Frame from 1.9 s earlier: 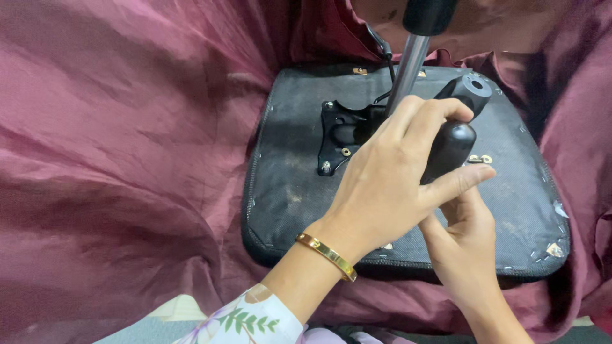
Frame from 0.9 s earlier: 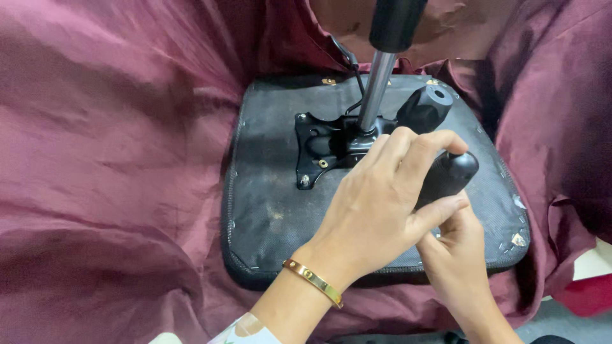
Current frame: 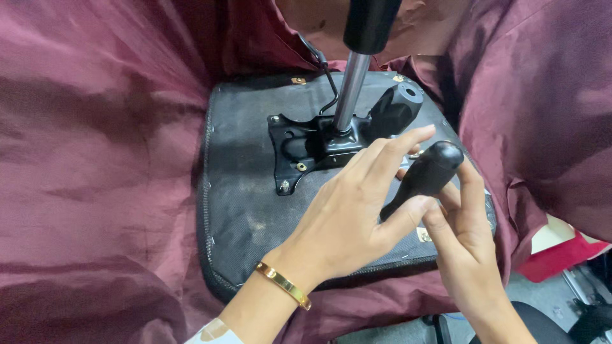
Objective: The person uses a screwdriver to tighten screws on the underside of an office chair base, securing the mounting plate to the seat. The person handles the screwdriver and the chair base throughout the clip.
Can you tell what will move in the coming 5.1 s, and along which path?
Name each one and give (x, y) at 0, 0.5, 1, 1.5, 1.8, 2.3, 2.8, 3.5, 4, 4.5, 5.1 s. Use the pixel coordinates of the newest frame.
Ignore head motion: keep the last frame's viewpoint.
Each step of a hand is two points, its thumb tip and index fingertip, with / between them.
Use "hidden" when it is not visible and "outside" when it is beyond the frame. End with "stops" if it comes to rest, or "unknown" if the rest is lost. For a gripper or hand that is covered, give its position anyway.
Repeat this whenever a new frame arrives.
black-handled screwdriver: (417, 185) (419, 189) (399, 184) (405, 186) (414, 182) (417, 177) (427, 177) (406, 188) (395, 173) (511, 159) (509, 176)
left hand: (423, 208)/(426, 131) (406, 228)/(402, 181) (387, 238)/(376, 223) (365, 261)/(363, 254) (368, 259)/(363, 252) (369, 258)/(367, 250) (372, 254)/(368, 247) (387, 260)/(362, 249) (369, 255)/(361, 244) (367, 254)/(348, 247) (407, 230)/(405, 208)
right hand: (425, 205)/(446, 150) (414, 191)/(455, 136) (419, 183)/(430, 137) (430, 170)/(434, 141) (405, 182)/(439, 143) (412, 182)/(446, 135) (440, 174)/(445, 130) (389, 197)/(391, 145) (410, 155)/(396, 122) (554, 136)/(561, 116) (548, 156)/(551, 140)

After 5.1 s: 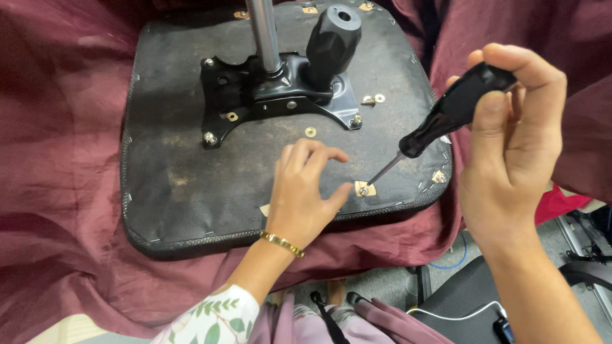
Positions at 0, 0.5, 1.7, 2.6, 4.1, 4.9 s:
black-handled screwdriver: (440, 118) (438, 119) (427, 126) (407, 125) (428, 113) (434, 115)
left hand: (344, 186)/(340, 162) (340, 156)/(358, 151) (416, 166)/(408, 134) (415, 165)/(394, 136) (446, 138)/(422, 86) (434, 135)/(435, 72)
right hand: (486, 89)/(492, 67) (480, 91)/(482, 69) (476, 97)/(464, 85) (430, 91)/(406, 76) (469, 58)/(434, 63) (449, 53)/(457, 44)

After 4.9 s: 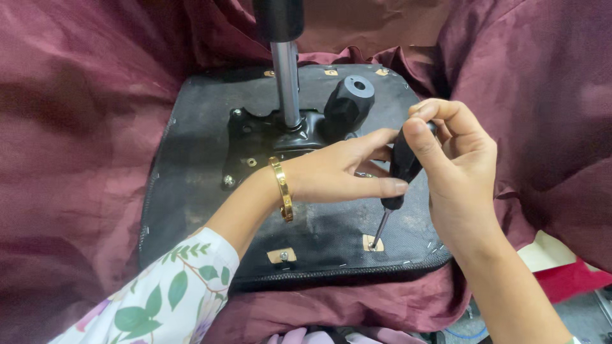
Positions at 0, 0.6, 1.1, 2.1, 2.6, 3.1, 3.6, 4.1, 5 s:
black-handled screwdriver: (403, 172) (409, 168) (404, 168) (398, 182) (397, 180) (391, 184) (395, 181) (398, 188) (400, 188)
left hand: (401, 190)/(408, 135) (419, 179)/(400, 140) (421, 189)/(401, 125) (408, 215)/(386, 166) (400, 221)/(387, 191) (391, 230)/(382, 203) (378, 244)/(370, 237) stops
right hand: (411, 123)/(417, 116) (436, 121)/(421, 123) (422, 122)/(411, 97) (410, 159)/(414, 146) (421, 153)/(417, 142) (388, 167)/(415, 139) (410, 162)/(423, 132) (419, 164)/(409, 147) (434, 144)/(412, 163)

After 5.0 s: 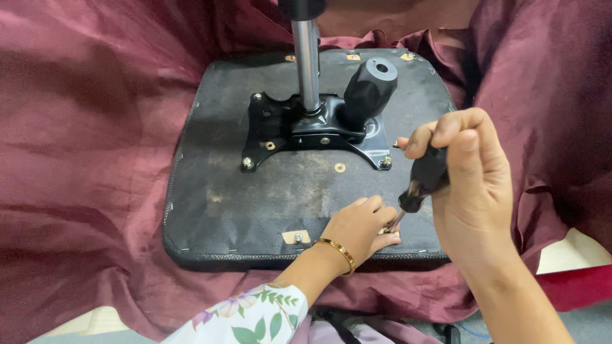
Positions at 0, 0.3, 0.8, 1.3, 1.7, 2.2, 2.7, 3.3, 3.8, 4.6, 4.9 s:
black-handled screwdriver: (424, 178) (405, 177) (416, 178) (411, 174) (426, 176) (432, 169) (428, 189) (399, 172) (415, 175) (415, 170) (407, 175)
right hand: (464, 131)/(439, 151) (424, 144)/(403, 128) (477, 128)/(443, 154) (461, 126)/(429, 136) (439, 135)/(452, 130) (486, 121)/(464, 119) (451, 135)/(441, 151) (419, 124)/(407, 118) (412, 126)/(430, 118) (453, 132)/(431, 123) (446, 130)/(418, 130)

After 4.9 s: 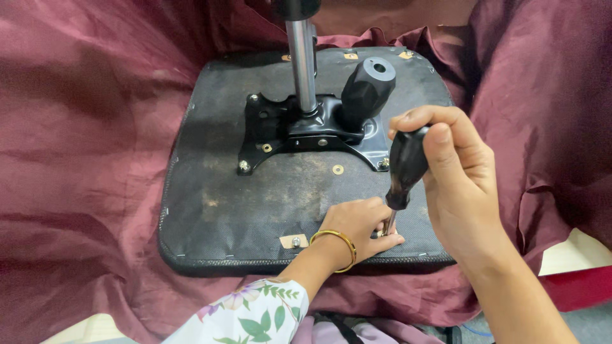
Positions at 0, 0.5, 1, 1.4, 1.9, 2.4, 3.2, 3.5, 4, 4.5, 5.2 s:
black-handled screwdriver: (403, 176) (402, 177) (417, 170) (414, 168) (411, 174) (414, 167) (420, 173) (409, 171) (410, 170) (409, 171) (424, 167)
left hand: (401, 242)/(385, 232) (400, 242)/(381, 233) (413, 222)/(399, 189) (437, 192)/(417, 154) (418, 205)/(410, 165) (419, 209)/(406, 158) (422, 211)/(405, 186) (424, 212)/(395, 179) (427, 209)/(407, 180) (426, 207)/(404, 184) (420, 199)/(413, 172)
right hand: (441, 130)/(412, 130) (431, 139)/(409, 132) (439, 127)/(433, 126) (447, 133)/(422, 135) (439, 142)/(417, 133) (441, 143)/(439, 126) (437, 142)/(455, 122) (444, 138)/(433, 122) (434, 140)/(428, 122) (440, 134)/(420, 118) (457, 134)/(450, 111)

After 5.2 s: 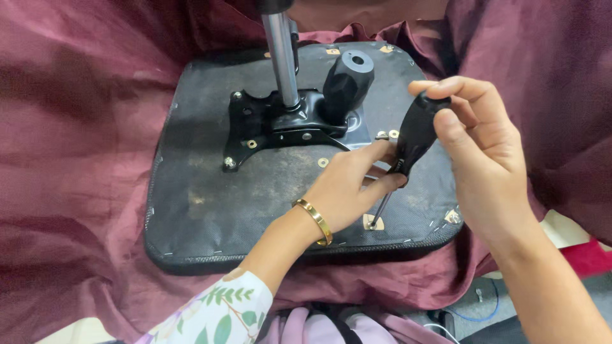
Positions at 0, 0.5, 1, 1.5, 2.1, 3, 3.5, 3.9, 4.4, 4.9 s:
black-handled screwdriver: (410, 148) (407, 150) (406, 156) (406, 148) (402, 152) (406, 159) (410, 160) (407, 161) (399, 152) (403, 158)
left hand: (407, 180)/(401, 156) (417, 185)/(392, 156) (421, 197)/(393, 158) (423, 173)/(398, 125) (417, 192)/(397, 154) (408, 199)/(381, 181) (396, 204)/(389, 190) (400, 207)/(381, 192) (399, 197)/(377, 187) (413, 196)/(383, 172)
right hand: (439, 112)/(432, 91) (433, 130)/(454, 99) (412, 140)/(423, 107) (417, 131)/(422, 106) (402, 141)/(430, 108) (418, 136)/(426, 108) (413, 149)/(437, 116) (409, 145)/(446, 122) (410, 131)/(431, 91) (396, 146)/(422, 102)

